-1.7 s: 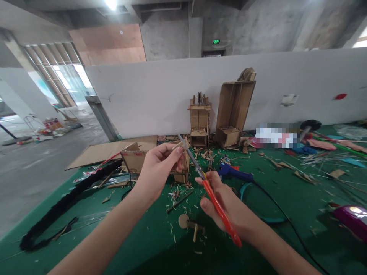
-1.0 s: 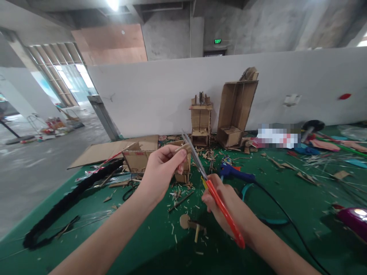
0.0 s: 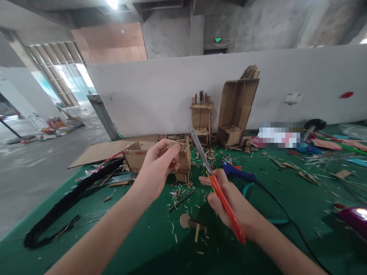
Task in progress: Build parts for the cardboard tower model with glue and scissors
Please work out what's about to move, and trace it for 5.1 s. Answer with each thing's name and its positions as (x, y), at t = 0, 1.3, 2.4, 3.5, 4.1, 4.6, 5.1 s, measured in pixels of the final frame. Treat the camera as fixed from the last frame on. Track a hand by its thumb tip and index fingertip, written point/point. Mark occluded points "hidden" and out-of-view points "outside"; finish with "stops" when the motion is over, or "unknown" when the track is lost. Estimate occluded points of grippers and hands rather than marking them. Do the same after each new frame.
red-handled scissors: (217, 187) (212, 189) (213, 191) (212, 192) (211, 192) (210, 192) (214, 190)
small cardboard piece: (176, 146) (181, 149) (182, 148) (181, 151) (182, 151) (184, 150) (172, 147)
left hand: (182, 145)/(179, 151) (184, 153)/(183, 158) (183, 152)/(177, 159) (184, 155)/(175, 159) (181, 158)/(175, 162) (185, 151)/(180, 159) (179, 149)/(169, 153)
right hand: (203, 195)/(209, 186) (202, 200)/(205, 186) (202, 201)/(202, 185) (201, 202)/(202, 186) (200, 199)/(203, 190) (198, 196)/(205, 193) (202, 201)/(204, 190)

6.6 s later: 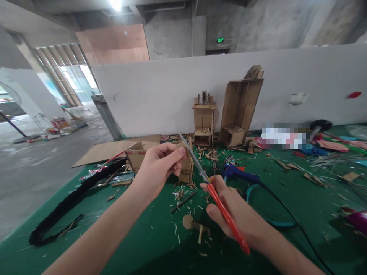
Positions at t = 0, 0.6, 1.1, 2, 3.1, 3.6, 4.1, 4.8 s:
small cardboard piece: (181, 147) (184, 150) (185, 150) (183, 150) (179, 148) (173, 145) (178, 145) (183, 147)
left hand: (186, 150)/(183, 157) (188, 152)/(186, 159) (188, 154)/(186, 161) (187, 154)/(183, 160) (183, 150)/(184, 158) (179, 149)/(174, 143) (179, 148)/(176, 144) (183, 151)/(180, 149)
right hand: (205, 205)/(206, 195) (203, 202)/(205, 193) (201, 200)/(205, 193) (201, 196)/(207, 193) (204, 201)/(211, 190) (205, 200)/(211, 190) (205, 202)/(210, 192) (204, 202)/(206, 192)

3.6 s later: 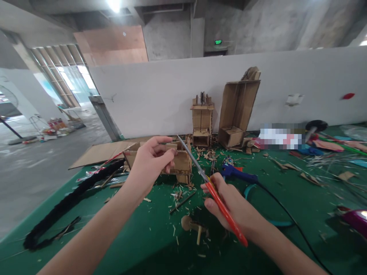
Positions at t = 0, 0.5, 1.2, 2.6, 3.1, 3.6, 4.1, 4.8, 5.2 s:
small cardboard piece: (171, 146) (176, 146) (181, 148) (172, 144) (176, 144) (181, 150) (184, 149) stops
left hand: (177, 150)/(172, 143) (178, 149)/(174, 145) (181, 152)/(178, 150) (176, 145)/(173, 140) (178, 145)/(175, 146) (183, 150)/(182, 149) (183, 150)/(184, 147) (182, 150)/(181, 149) (183, 151)/(182, 150)
right hand: (203, 200)/(209, 190) (203, 203)/(208, 193) (202, 203)/(204, 192) (202, 201)/(205, 191) (198, 207)/(202, 193) (199, 206)/(201, 193) (201, 197)/(207, 194) (201, 207)/(202, 193) (199, 203)/(203, 192)

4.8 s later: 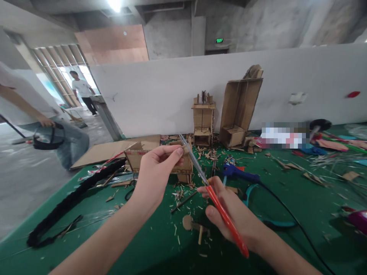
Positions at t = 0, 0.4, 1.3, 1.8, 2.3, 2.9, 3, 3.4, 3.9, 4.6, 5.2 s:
red-handled scissors: (213, 195) (213, 195) (214, 195) (212, 195) (213, 193) (218, 188) (220, 187) (219, 189) (214, 195) (211, 195) (211, 196)
left hand: (183, 149)/(183, 149) (184, 150)/(183, 150) (184, 149)/(184, 149) (185, 151)/(184, 150) (186, 151)/(186, 151) (182, 149)/(181, 141) (184, 150)/(182, 141) (184, 155)/(183, 145) (182, 155)/(182, 146) (182, 157)/(182, 148) (183, 157)/(183, 149)
right hand: (203, 207)/(204, 193) (201, 203)/(205, 192) (201, 202)/(206, 194) (201, 201)/(208, 196) (202, 194)/(208, 194) (204, 194)/(211, 191) (205, 194)/(212, 190) (206, 200)/(211, 193) (202, 211)/(205, 192) (200, 206)/(206, 196) (200, 202)/(205, 194)

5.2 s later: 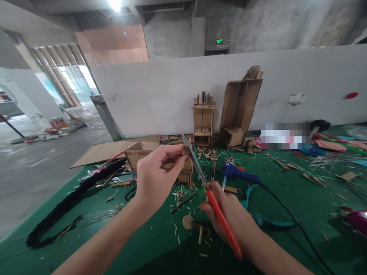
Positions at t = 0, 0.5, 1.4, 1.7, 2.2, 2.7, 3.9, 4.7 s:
right hand: (200, 201)/(205, 194) (202, 202)/(209, 194) (201, 216)/(201, 195) (200, 215)/(201, 193) (200, 211)/(202, 195) (198, 206)/(205, 199) (203, 202)/(210, 195) (199, 209)/(203, 195)

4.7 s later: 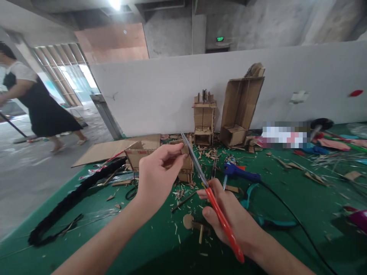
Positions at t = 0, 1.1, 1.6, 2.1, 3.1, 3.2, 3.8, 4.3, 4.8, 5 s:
red-handled scissors: (212, 196) (210, 197) (212, 195) (219, 185) (214, 184) (216, 187) (211, 194) stops
small cardboard piece: (185, 150) (185, 150) (185, 149) (180, 146) (170, 143) (171, 142) (180, 146) (183, 148) stops
left hand: (184, 156)/(184, 147) (184, 157)/(186, 147) (184, 155)/(184, 147) (183, 152)/(181, 142) (173, 146)/(173, 139) (173, 144)/(172, 137) (181, 148)/(179, 146) (185, 151)/(184, 149) stops
right hand: (199, 208)/(204, 194) (198, 206)/(204, 201) (200, 203)/(207, 199) (205, 192)/(215, 191) (206, 190)/(213, 185) (205, 195)/(211, 187) (201, 208)/(203, 192) (202, 208)/(204, 193) (201, 204)/(203, 194) (199, 203)/(205, 192)

